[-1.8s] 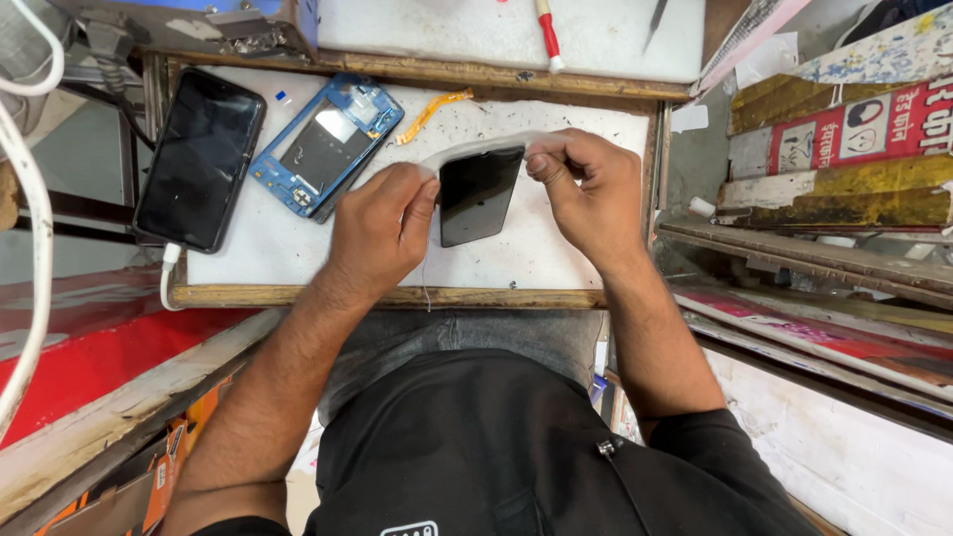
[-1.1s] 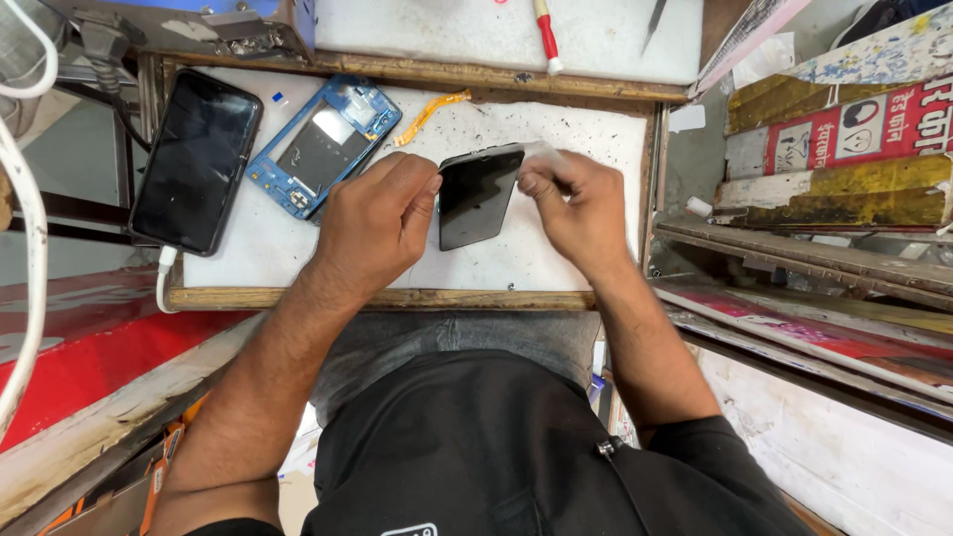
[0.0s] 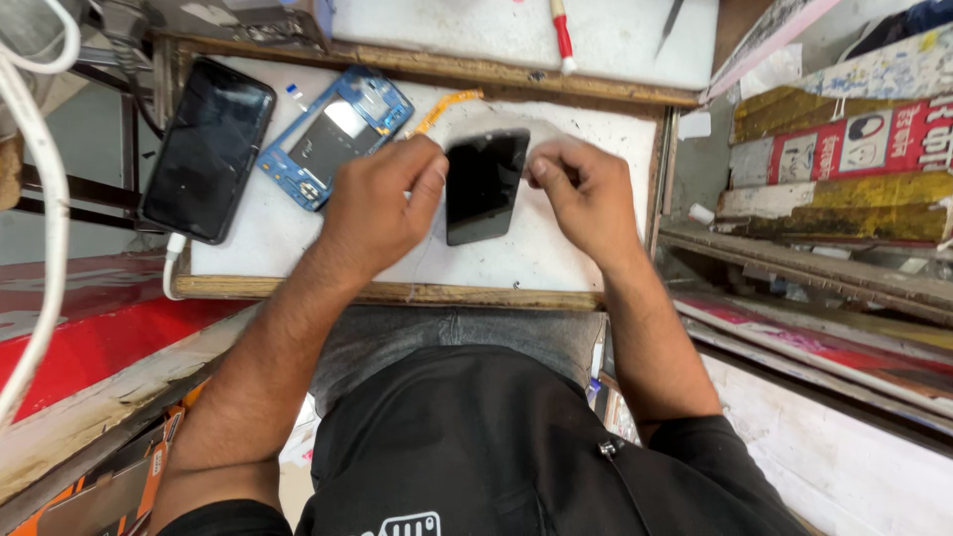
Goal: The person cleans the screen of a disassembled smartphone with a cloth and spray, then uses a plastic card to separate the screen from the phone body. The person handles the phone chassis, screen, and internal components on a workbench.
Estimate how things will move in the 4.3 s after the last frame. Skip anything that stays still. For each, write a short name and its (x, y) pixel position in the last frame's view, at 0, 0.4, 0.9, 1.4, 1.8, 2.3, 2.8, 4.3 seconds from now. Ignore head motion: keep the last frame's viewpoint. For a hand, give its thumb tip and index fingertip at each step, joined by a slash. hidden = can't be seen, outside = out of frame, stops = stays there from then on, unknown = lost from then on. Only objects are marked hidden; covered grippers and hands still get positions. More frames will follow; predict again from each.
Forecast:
black phone screen assembly: (485, 186) (468, 167) (463, 169) (481, 156) (490, 153) (495, 147) (507, 150) (495, 139)
clear plastic sheet: (488, 127) (473, 73) (442, 73) (401, 53) (385, 71) (398, 76) (402, 81) (431, 85)
left hand: (438, 165)/(431, 168) (418, 106)/(423, 129) (378, 89)/(390, 111) (359, 101)/(371, 120) (342, 97)/(354, 112) (361, 105)/(368, 125) (373, 109)/(359, 110) (435, 154)/(433, 124)
right hand: (532, 161)/(530, 162) (521, 116)/(509, 109) (497, 140)/(489, 126) (521, 115)/(511, 106) (536, 105)/(521, 92) (545, 100)/(532, 88) (544, 110)/(538, 99) (542, 106)/(526, 79)

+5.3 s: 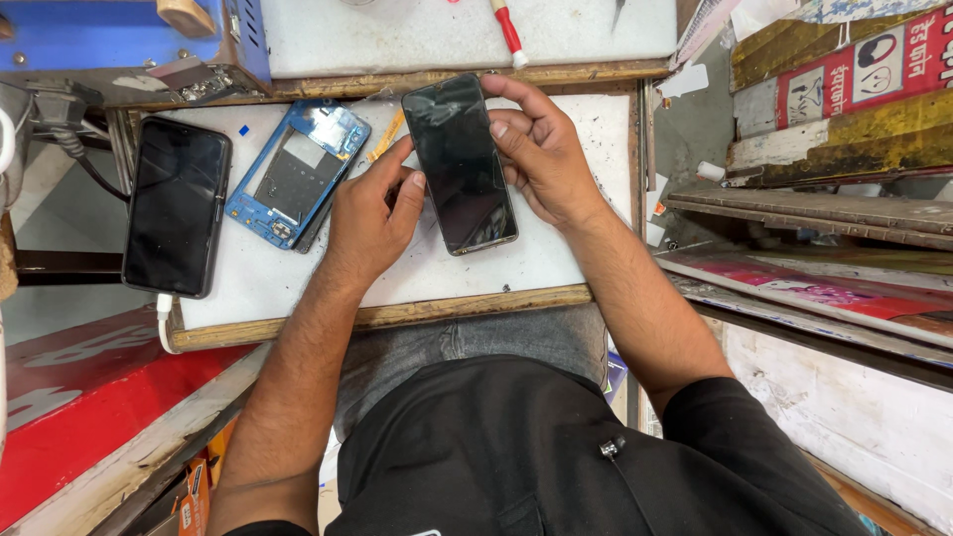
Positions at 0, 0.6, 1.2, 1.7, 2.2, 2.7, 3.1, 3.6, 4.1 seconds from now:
black phone screen assembly: (460, 164) (458, 162) (479, 176) (495, 196) (492, 183) (483, 180) (475, 179) (471, 173) (470, 165)
clear plastic sheet: (381, 110) (381, 110) (381, 110) (393, 120) (457, 273) (465, 262) (431, 258) (432, 248) (413, 253)
left hand: (420, 176)/(412, 136) (420, 181)/(413, 139) (435, 209)/(427, 174) (377, 149)/(339, 80) (414, 226)/(389, 219) (415, 223)/(393, 225) (402, 222)/(378, 220) (400, 213)/(377, 212) (398, 206)/(381, 203)
right hand: (492, 120)/(482, 76) (494, 127)/(488, 79) (484, 192)/(510, 122) (453, 209)/(499, 185) (443, 203)/(500, 173) (434, 208)/(486, 169) (429, 205)/(481, 164) (427, 202)/(479, 156) (426, 201)/(481, 150)

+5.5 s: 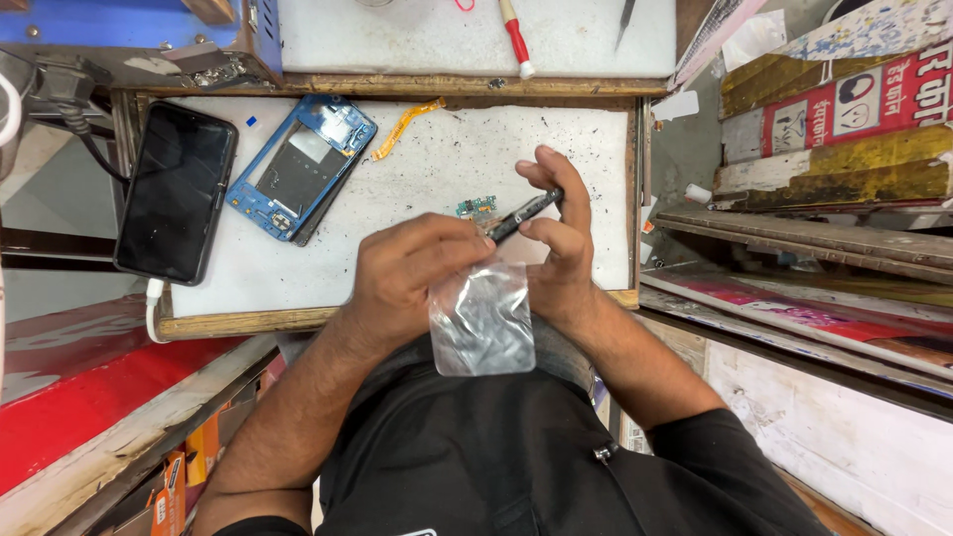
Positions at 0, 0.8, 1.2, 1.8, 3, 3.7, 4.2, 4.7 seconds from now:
black phone screen assembly: (518, 223) (525, 246) (526, 246) (520, 243) (527, 235) (527, 233) (517, 232) (510, 230)
clear plastic sheet: (481, 316) (486, 375) (526, 348) (525, 326) (426, 289) (476, 315) (476, 302) (488, 284)
left hand: (489, 268)/(486, 245) (487, 312)/(474, 302) (506, 290)/(492, 280) (476, 304)/(476, 293) (418, 263)/(423, 227) (476, 302)/(477, 270) (470, 296)/(466, 267) (465, 277)/(465, 266)
right hand: (468, 255)/(532, 222) (544, 270)/(559, 262) (539, 278)/(558, 262) (506, 290)/(546, 261) (524, 266)/(563, 243) (524, 267)/(545, 249) (507, 267)/(529, 243) (495, 269)/(518, 241)

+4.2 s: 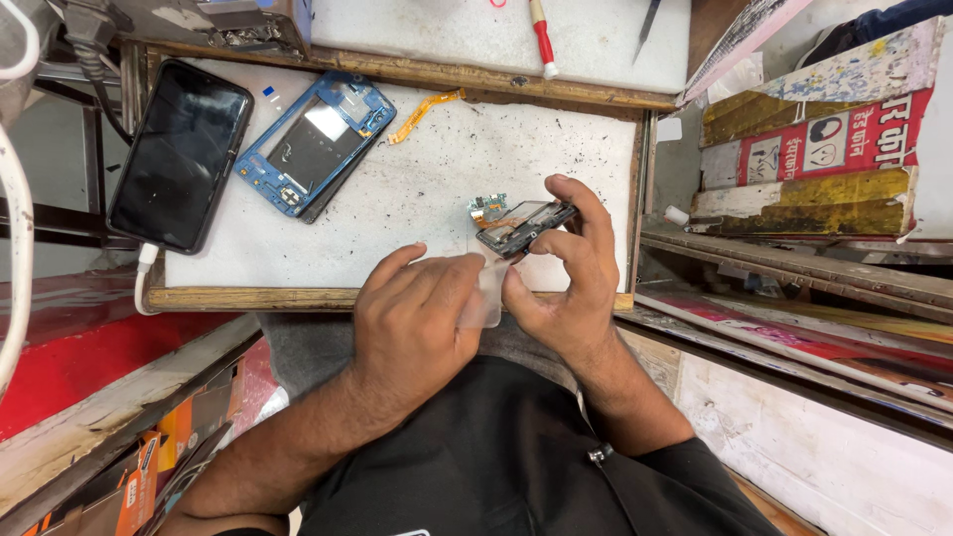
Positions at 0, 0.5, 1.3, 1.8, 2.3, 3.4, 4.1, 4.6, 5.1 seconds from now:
black phone screen assembly: (524, 228) (518, 225) (517, 224) (510, 228) (513, 228) (497, 220) (473, 199) (462, 192) (467, 193)
dark printed plastic card: hidden hidden hidden hidden outside (442, 291) (412, 229) (417, 211) (439, 185)
left hand: (474, 287)/(474, 257) (468, 269)/(469, 258) (460, 125)/(447, 118) unknown
right hand: (511, 262)/(537, 238) (500, 263)/(527, 236) (502, 257)/(533, 238) (505, 266)/(528, 251) (510, 265)/(543, 236) (472, 257)/(510, 221) (437, 232)/(493, 147) (431, 221)/(482, 152) (427, 223)/(475, 162)

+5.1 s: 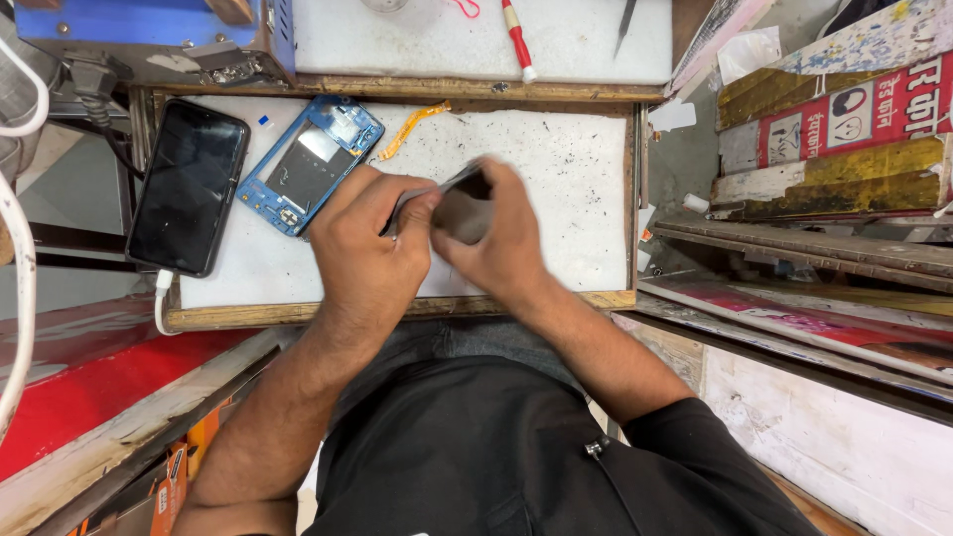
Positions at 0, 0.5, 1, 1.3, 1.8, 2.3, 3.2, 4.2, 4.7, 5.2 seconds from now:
black phone screen assembly: (463, 201) (456, 205) (471, 194) (493, 191) (494, 201) (481, 206) (476, 207) (480, 180) (541, 178) (508, 174)
dark printed plastic card: (429, 197) (425, 197) (457, 174) (479, 170) (477, 164) (493, 175) (483, 166) (512, 173) (581, 167) (527, 144)
left hand: (430, 191)/(429, 185) (411, 207)/(412, 195) (442, 180)/(446, 179) (472, 178)/(466, 170) (458, 190)/(434, 181) (447, 200)/(430, 200) (441, 195)/(419, 192) (455, 193)/(430, 148) (510, 168)/(515, 154) (477, 145)/(467, 136)
right hand: (427, 233)/(467, 170) (424, 233)/(477, 156) (431, 217)/(484, 155) (452, 223)/(505, 151) (546, 175)/(523, 143) (538, 171)/(533, 171) (522, 174)/(531, 170) (527, 193)/(527, 178) (584, 172)/(585, 166) (564, 163)/(565, 160)

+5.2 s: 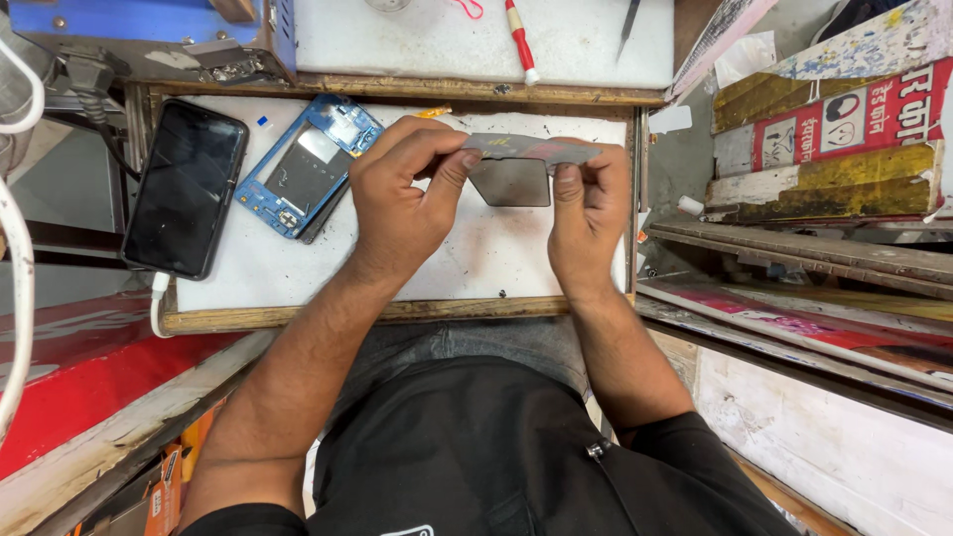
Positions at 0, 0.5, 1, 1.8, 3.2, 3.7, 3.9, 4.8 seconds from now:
black phone screen assembly: (509, 177) (528, 174) (532, 171) (552, 190) (538, 202) (559, 176) (550, 180) (524, 160)
dark printed plastic card: (529, 147) (542, 127) (558, 115) (573, 192) (534, 214) (553, 186) (558, 184) (562, 114)
left hand: (479, 148)/(469, 139) (490, 123)/(479, 126) (497, 107)/(494, 103) (504, 198)/(520, 176) (491, 233)/(495, 208) (521, 195)/(499, 197) (515, 195)/(497, 199) (493, 155)/(487, 115)
right hand: (565, 167)/(566, 164) (586, 140)/(595, 146) (599, 140)/(608, 131) (549, 229)/(580, 190) (563, 234)/(609, 189) (619, 164)/(620, 165) (612, 161)/(612, 162) (579, 155)/(581, 156)

